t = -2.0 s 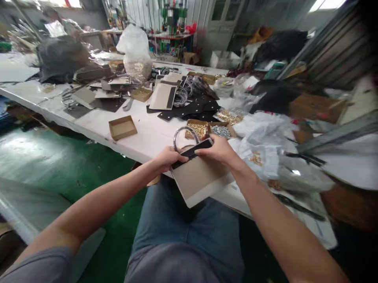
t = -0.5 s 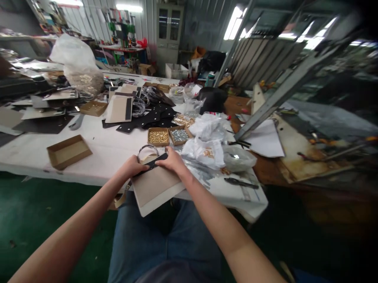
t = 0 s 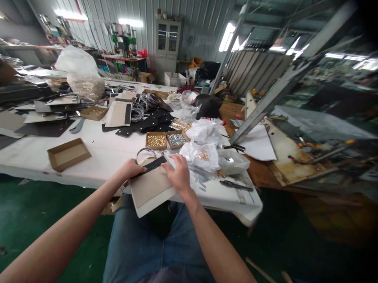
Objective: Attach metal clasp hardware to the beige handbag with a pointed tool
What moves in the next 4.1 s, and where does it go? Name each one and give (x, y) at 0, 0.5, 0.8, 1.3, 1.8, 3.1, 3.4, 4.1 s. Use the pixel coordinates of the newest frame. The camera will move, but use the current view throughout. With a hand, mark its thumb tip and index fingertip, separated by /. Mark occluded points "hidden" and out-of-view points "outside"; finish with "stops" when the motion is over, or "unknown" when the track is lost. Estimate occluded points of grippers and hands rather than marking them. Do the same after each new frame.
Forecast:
right hand: (166, 164)/(170, 156) (214, 167)/(214, 165) (207, 162)/(205, 160) (213, 133)/(209, 130) (239, 150)/(234, 148) unknown

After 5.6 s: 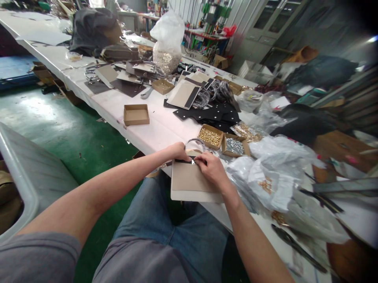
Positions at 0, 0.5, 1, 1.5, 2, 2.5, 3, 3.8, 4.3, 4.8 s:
long dark metal pointed tool: (298, 248) (298, 248) (298, 248) (298, 248) (298, 248) (298, 248) (298, 248) (300, 242) (254, 173) (205, 153)
right hand: (198, 160)/(194, 161) (198, 160)/(194, 161) (200, 161)/(196, 157) (200, 162)/(197, 161) (206, 166)/(200, 161) (202, 167)/(199, 160) (217, 164)/(214, 156) (286, 239)/(287, 234) (267, 157)/(251, 159) (204, 138)/(205, 153)

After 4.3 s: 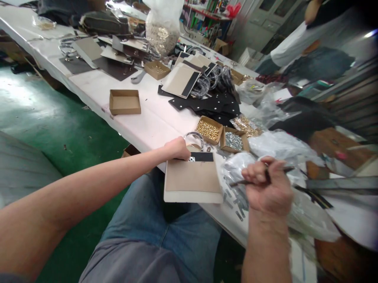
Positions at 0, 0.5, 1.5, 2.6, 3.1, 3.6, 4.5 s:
long dark metal pointed tool: (262, 177) (204, 151) (205, 150) (209, 161) (197, 148) (194, 150) (200, 153)
right hand: (286, 161)/(262, 162) (206, 134)/(205, 152) (210, 126)/(209, 147) (221, 143)/(214, 163) (191, 116)/(199, 129) (189, 118)/(195, 131) (204, 130)/(202, 147)

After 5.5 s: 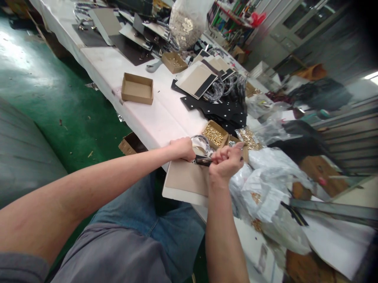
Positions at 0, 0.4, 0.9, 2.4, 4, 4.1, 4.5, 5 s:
beige handbag with black trim and handle: (190, 178) (190, 179) (188, 179) (186, 180) (192, 179) (193, 178) (205, 190) (200, 187)
small silver clasp plate: hidden hidden hidden hidden (197, 160) (198, 161) (207, 169) (193, 172)
long dark metal pointed tool: (217, 161) (220, 161) (216, 159) (206, 154) (242, 177) (241, 176) (237, 174) (227, 163)
left hand: (191, 162)/(190, 148) (193, 159)/(188, 146) (193, 158)/(188, 146) (195, 159)/(188, 146) (193, 156)/(188, 145) (194, 155)/(190, 146) (201, 165)/(199, 157) (194, 175)/(193, 172)
right hand: (243, 143)/(230, 160) (241, 144)/(230, 161) (232, 139)/(223, 157) (213, 130)/(207, 149) (271, 149)/(254, 168) unknown

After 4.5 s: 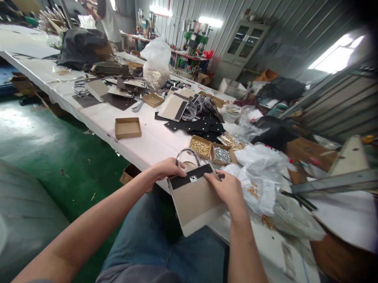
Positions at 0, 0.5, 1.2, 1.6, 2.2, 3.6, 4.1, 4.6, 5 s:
beige handbag with black trim and handle: (198, 198) (193, 196) (191, 193) (192, 191) (192, 189) (192, 187) (191, 186) stops
small silver clasp plate: (193, 178) (184, 184) (182, 180) (182, 179) stops
long dark metal pointed tool: (221, 176) (208, 168) (200, 175) (201, 173) (200, 174) (203, 175) (206, 178) stops
left hand: (187, 176)/(185, 170) (184, 187)/(186, 184) (182, 181)/(185, 181) (182, 180)/(184, 178) stops
right hand: (207, 173)/(212, 173) (195, 170)/(201, 160) (186, 176)/(192, 177) (187, 173)/(196, 175) (213, 163)/(207, 177) (226, 159)/(216, 172) (228, 169)/(219, 180) (227, 171)/(219, 182) (222, 172)/(217, 182)

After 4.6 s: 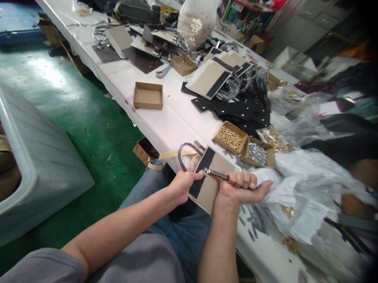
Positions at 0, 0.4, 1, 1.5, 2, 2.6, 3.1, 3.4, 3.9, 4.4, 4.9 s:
long dark metal pointed tool: (232, 179) (232, 179) (231, 172) (222, 164) (218, 162) (213, 162) (216, 167) (218, 166) (222, 171) (215, 169) (237, 178)
right hand: (274, 181)/(251, 189) (266, 181)/(249, 188) (263, 164)/(249, 176) (241, 145)/(238, 160) (233, 142)/(234, 157) (229, 136)/(225, 156) (232, 141)/(228, 160) (238, 142)/(232, 161) (242, 150)/(238, 171) (231, 146)/(229, 168) (269, 165)/(258, 182)

